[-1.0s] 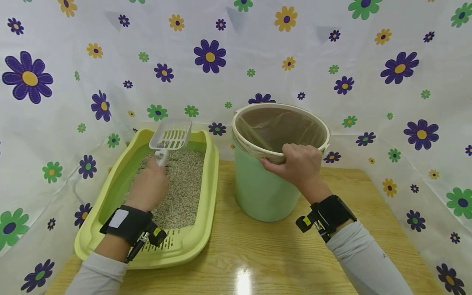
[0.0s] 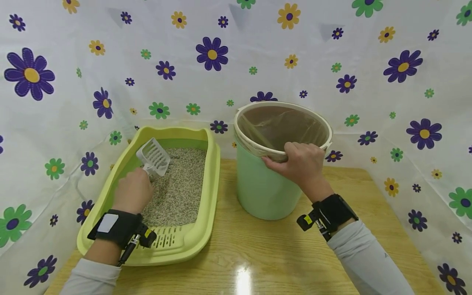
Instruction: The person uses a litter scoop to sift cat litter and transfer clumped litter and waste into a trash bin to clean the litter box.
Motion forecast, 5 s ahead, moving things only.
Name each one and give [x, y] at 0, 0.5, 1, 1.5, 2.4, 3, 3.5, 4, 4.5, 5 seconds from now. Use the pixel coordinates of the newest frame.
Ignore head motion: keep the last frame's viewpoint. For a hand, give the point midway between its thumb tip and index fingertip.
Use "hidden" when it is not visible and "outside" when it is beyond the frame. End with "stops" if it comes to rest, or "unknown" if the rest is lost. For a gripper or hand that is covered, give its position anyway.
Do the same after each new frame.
white slotted litter scoop: [152, 159] [155, 154] [158, 153] [220, 95] [186, 151] [179, 211] [205, 208] stops
yellow-green litter box: [157, 195] [157, 195] [157, 195] [157, 195] [157, 195] [157, 195] [163, 193] [165, 194] [186, 196] [194, 196]
left hand: [143, 181] [147, 183] [148, 180] [196, 129] [167, 162] [152, 218] [100, 208] [98, 212] [147, 232] [158, 222]
right hand: [269, 159] [269, 159] [269, 159] [269, 159] [269, 158] [270, 159] [189, 220] [172, 242] [222, 227] [224, 227]

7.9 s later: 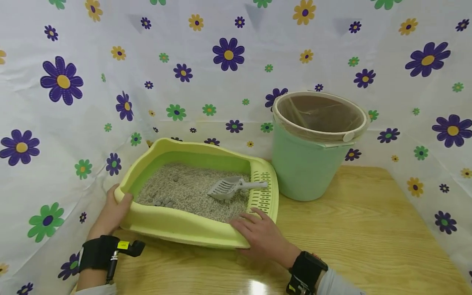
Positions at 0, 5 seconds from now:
yellow-green litter box: [199, 193] [202, 183]
mint green trash bin with liner: [313, 147] [322, 125]
right hand: [226, 230] [308, 141]

